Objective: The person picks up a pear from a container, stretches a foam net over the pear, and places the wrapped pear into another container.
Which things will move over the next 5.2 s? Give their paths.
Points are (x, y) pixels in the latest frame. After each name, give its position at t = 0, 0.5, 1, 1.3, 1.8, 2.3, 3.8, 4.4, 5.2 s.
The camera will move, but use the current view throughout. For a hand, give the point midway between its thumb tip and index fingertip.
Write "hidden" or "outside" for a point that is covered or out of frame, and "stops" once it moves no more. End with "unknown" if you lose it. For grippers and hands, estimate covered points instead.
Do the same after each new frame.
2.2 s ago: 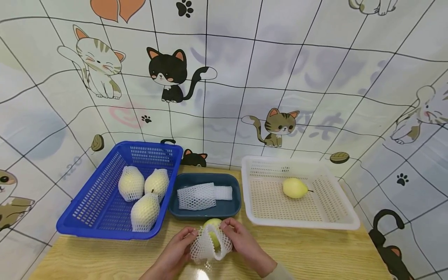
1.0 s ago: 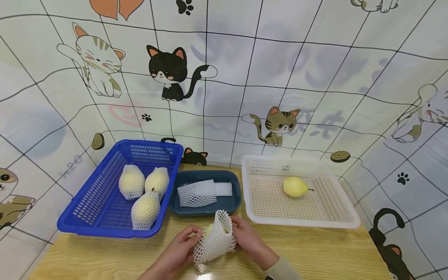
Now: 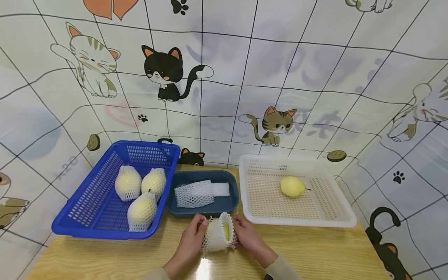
yellow pear: (218, 234) (219, 236) (218, 236) (218, 238) (217, 239) (217, 239) (218, 238) (219, 231) (220, 224)
white foam net sleeve: (218, 234) (219, 233) (219, 235) (218, 237) (217, 238) (217, 239) (218, 235) (219, 229) (220, 223)
left hand: (210, 222) (208, 224) (205, 228) (207, 233) (206, 236) (206, 238) (218, 238) (215, 233) (216, 232)
right hand: (231, 220) (231, 227) (234, 224) (232, 229) (232, 229) (230, 230) (223, 239) (226, 232) (226, 223)

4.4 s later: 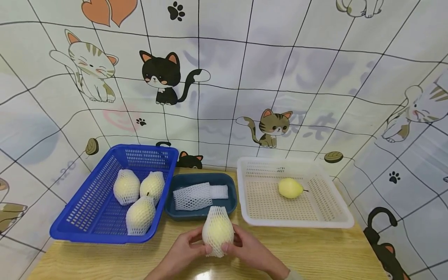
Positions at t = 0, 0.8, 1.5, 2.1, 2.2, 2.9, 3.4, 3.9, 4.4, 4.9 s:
yellow pear: (218, 233) (218, 226) (211, 223) (211, 219) (211, 219) (210, 216) (217, 220) (221, 220) (222, 218) (224, 217)
white foam net sleeve: (218, 231) (218, 225) (211, 224) (211, 220) (211, 220) (210, 217) (217, 222) (221, 222) (222, 220) (224, 219)
left hand: (213, 235) (215, 234) (207, 212) (208, 207) (209, 208) (212, 210) (217, 211) (217, 212) (215, 226) (215, 226)
right hand: (224, 234) (225, 225) (226, 219) (227, 226) (227, 227) (230, 222) (227, 209) (226, 210) (229, 207) (230, 207)

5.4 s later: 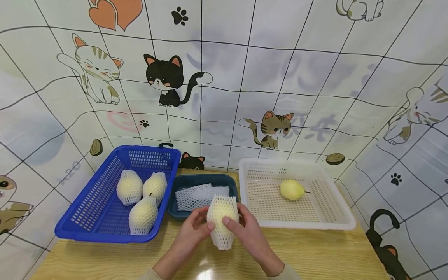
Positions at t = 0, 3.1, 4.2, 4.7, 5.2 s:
yellow pear: (223, 220) hidden (113, 217) stops
white foam net sleeve: (223, 222) hidden (113, 217) stops
right hand: (229, 210) (252, 209) (263, 212) stops

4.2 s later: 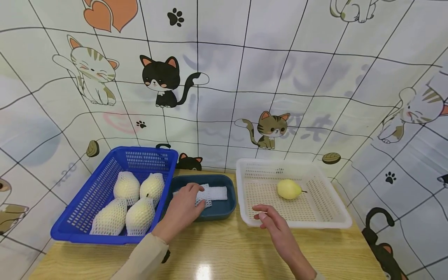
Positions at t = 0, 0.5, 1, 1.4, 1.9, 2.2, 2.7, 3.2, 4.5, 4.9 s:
yellow pear: (289, 189) (289, 189) (289, 189) (289, 189) (289, 189) (289, 189) (289, 189) (287, 189) (261, 193) (233, 231)
left hand: (206, 196) (202, 195) (197, 195) (197, 190) (197, 190) (199, 193) (198, 208) (191, 220) (198, 221) (204, 222)
right hand: (259, 211) (259, 211) (259, 212) (259, 212) (259, 211) (272, 198) (285, 176) (288, 186) (263, 195) (238, 231)

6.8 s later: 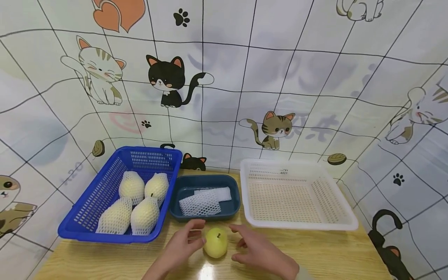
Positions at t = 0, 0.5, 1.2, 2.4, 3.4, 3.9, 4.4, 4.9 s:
white foam net sleeve: (200, 205) (203, 204) (204, 201) (215, 205) (228, 225) (234, 225) (228, 222) (216, 227)
left hand: (209, 231) (205, 198) (199, 199) (204, 207) (207, 201) (216, 207) (211, 210) (203, 206)
right hand: (232, 242) (241, 246) (243, 249) (233, 197) (235, 198) (230, 203) unknown

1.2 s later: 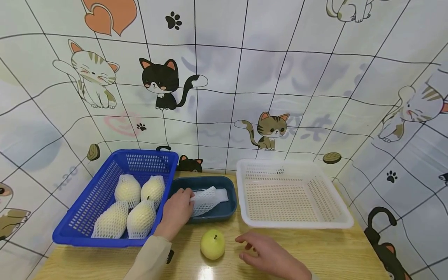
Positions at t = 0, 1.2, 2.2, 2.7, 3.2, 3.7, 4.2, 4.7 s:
white foam net sleeve: (201, 202) (210, 207) (224, 226) (229, 226) (224, 223) (212, 229) (214, 240) (213, 243)
left hand: (195, 201) (200, 209) (203, 203) (212, 208) (207, 211) (199, 208) (202, 218) (202, 228)
right hand: (240, 250) (228, 198) (231, 199) (226, 204) unknown

